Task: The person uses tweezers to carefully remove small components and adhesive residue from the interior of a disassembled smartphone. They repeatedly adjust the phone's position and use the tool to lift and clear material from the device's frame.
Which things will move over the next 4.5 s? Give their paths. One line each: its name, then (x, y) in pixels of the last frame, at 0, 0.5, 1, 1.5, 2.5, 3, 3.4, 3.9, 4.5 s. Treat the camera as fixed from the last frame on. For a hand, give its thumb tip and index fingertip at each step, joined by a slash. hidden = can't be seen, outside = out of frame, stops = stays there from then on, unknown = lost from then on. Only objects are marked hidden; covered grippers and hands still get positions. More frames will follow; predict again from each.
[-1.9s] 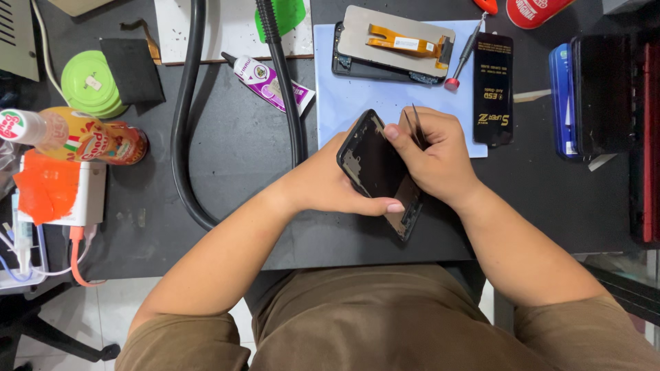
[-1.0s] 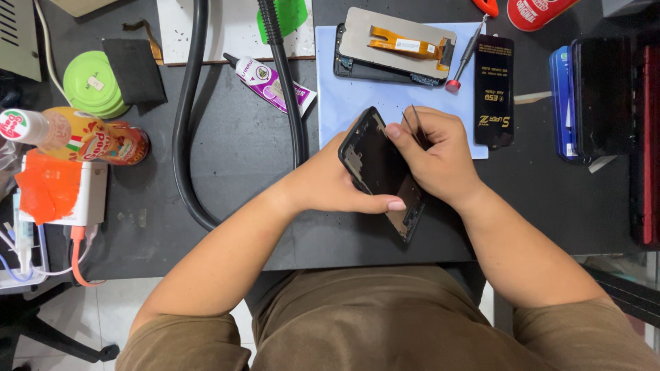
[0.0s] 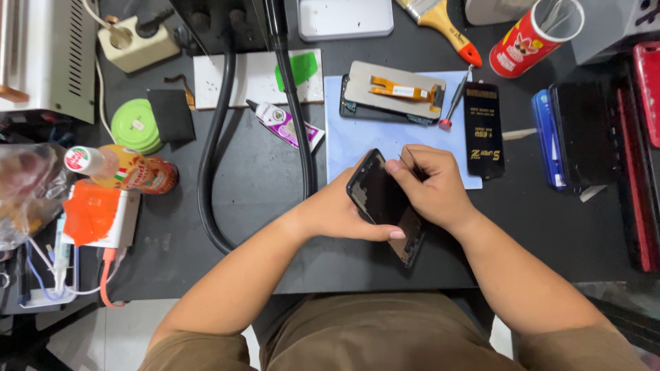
black disassembled smartphone frame: (388, 205) (382, 197) (380, 195) (384, 202) (379, 192) (386, 206) (388, 210) stops
left hand: (396, 237)/(394, 186) (389, 224)/(389, 175) (391, 225)/(389, 172) (398, 235)/(401, 178) (393, 223)/(387, 165) (396, 243)/(393, 181) (398, 247)/(398, 185) (397, 248)/(400, 187) (397, 245)/(402, 191)
right hand: (390, 164)/(416, 179) (406, 152)/(407, 171) (394, 168)/(399, 161) (389, 165)/(392, 159) (395, 165)/(400, 153) (387, 164)/(407, 178) stops

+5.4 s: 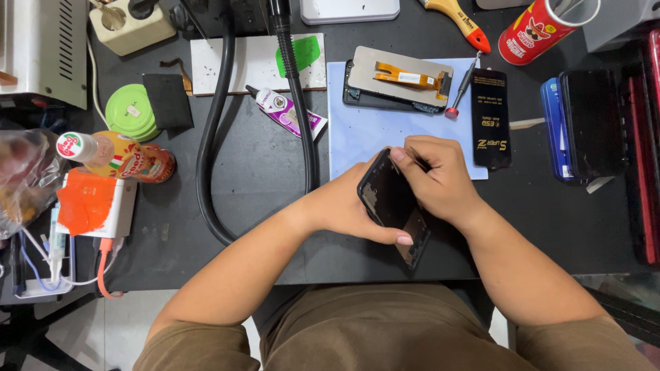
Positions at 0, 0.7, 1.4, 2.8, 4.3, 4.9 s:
black disassembled smartphone frame: (394, 206) (391, 201) (395, 205) (379, 178) (371, 173) (369, 145)
metal tweezers: (420, 160) (424, 163) (426, 158) (433, 163) (437, 164) (422, 203)
left hand: (403, 241)/(407, 176) (402, 236)/(405, 174) (405, 242)/(413, 160) (392, 214)/(383, 154) (380, 193)/(380, 142) (379, 163)/(354, 117)
right hand: (394, 151)/(417, 167) (395, 157)/(410, 167) (395, 150)/(401, 157) (396, 155)/(421, 168) (409, 167)/(403, 168) (401, 175)/(399, 160)

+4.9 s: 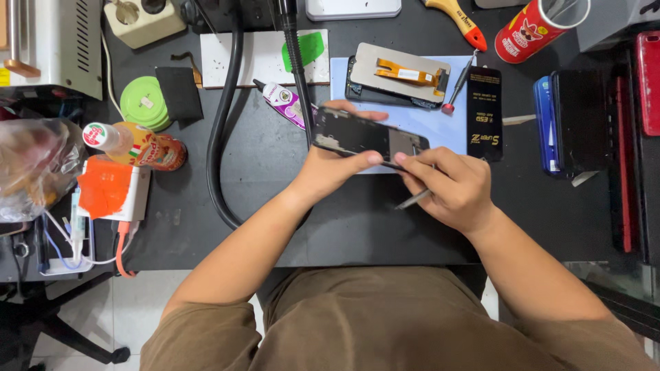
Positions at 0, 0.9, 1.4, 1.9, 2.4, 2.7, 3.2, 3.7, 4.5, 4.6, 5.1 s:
black disassembled smartphone frame: (371, 139) (382, 152) stops
metal tweezers: (421, 196) (441, 139) (440, 138) (439, 140) (436, 137) (435, 134) (423, 136) (423, 137) (409, 134) (407, 134) (433, 134)
left hand: (380, 157)/(357, 110) (377, 177)/(393, 156) (379, 176)/(392, 157) (378, 176)/(391, 157) (377, 179)/(389, 159) stops
right hand: (401, 168)/(399, 155) (435, 141)/(428, 132) (435, 146)/(410, 136) (436, 149)/(412, 138) (431, 150)/(404, 138) (426, 149)/(403, 139) (413, 150)/(394, 137) (420, 150)/(398, 140) (401, 152)/(382, 138) (399, 156)/(378, 136) (424, 142)/(404, 138)

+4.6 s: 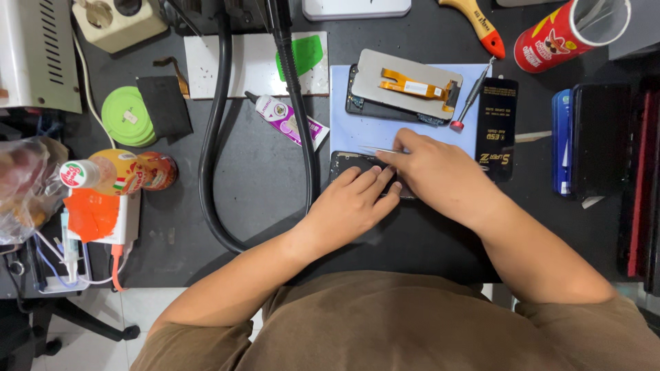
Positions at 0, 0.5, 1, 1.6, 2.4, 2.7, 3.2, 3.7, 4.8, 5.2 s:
metal tweezers: (415, 156) (443, 155) (445, 159) (424, 147) (424, 143) (448, 154) (455, 159) (457, 160) (460, 156) (452, 157)
right hand: (403, 180)/(382, 155) (432, 164)/(411, 156) (436, 168)/(420, 159) (395, 158)/(401, 139) (393, 157)/(407, 136) (422, 155)/(413, 144) (439, 172)/(422, 156) (442, 173)/(426, 157) (443, 157)/(439, 141) (438, 160)/(437, 142)

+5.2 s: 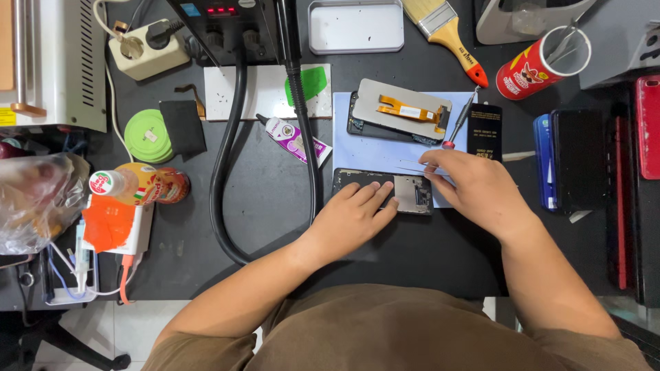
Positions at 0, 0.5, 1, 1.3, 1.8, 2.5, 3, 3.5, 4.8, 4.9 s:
black disassembled smartphone frame: (383, 192) (385, 194) (399, 223) (398, 225) (400, 227) (400, 227) (402, 225) (404, 224) (398, 217) (398, 213)
metal tweezers: (440, 173) (453, 160) (448, 163) (404, 145) (404, 138) (372, 131) (425, 135) (465, 140) (500, 137) (500, 138)
left hand: (377, 218)/(392, 198) (378, 218)/(394, 200) (393, 240)/(406, 233) (392, 242)/(408, 233) (391, 244)/(406, 237) (390, 246)/(406, 238) (395, 244)/(409, 239) (393, 241)/(408, 235) (384, 234)/(404, 228) (386, 231)/(405, 224)
right hand: (428, 177)/(427, 160) (431, 168)/(438, 134) (440, 168)/(448, 165) (393, 149)/(396, 150) (394, 149)/(406, 149) (356, 133)/(363, 144) (421, 139)/(406, 135) (448, 145)/(443, 130) (488, 139)/(507, 124) (487, 139)/(509, 122)

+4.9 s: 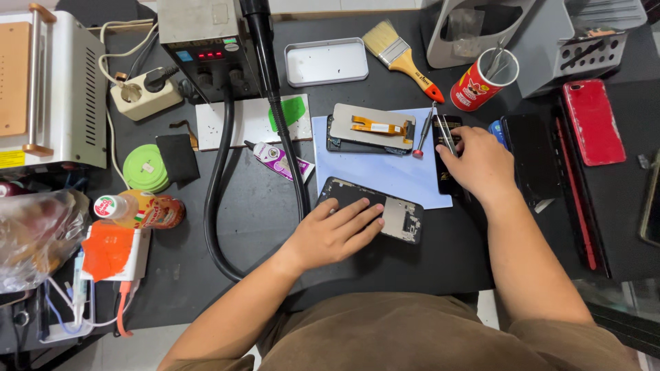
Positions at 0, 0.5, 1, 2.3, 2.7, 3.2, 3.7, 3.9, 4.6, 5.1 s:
black disassembled smartphone frame: (371, 210) (375, 199) (366, 175) (342, 169) (344, 172) (342, 172) (348, 178) (351, 181) (341, 176) (340, 174)
left hand: (363, 229)/(378, 218) (369, 218)/(380, 209) (352, 203)/(373, 192) (354, 168)/(348, 158) (355, 170)/(349, 163) (354, 170)/(350, 163) (358, 178)/(354, 168) (360, 182)/(353, 174) (352, 172)/(347, 165) (350, 171)/(346, 164)
right hand: (439, 150)/(454, 135) (443, 155)/(462, 126) (386, 164)/(375, 145) (366, 163)/(367, 157) (366, 166)/(364, 164) (364, 166)/(364, 169) (365, 158)/(372, 174) (365, 157)/(371, 175) (359, 164)/(357, 161) (359, 163)/(363, 158)

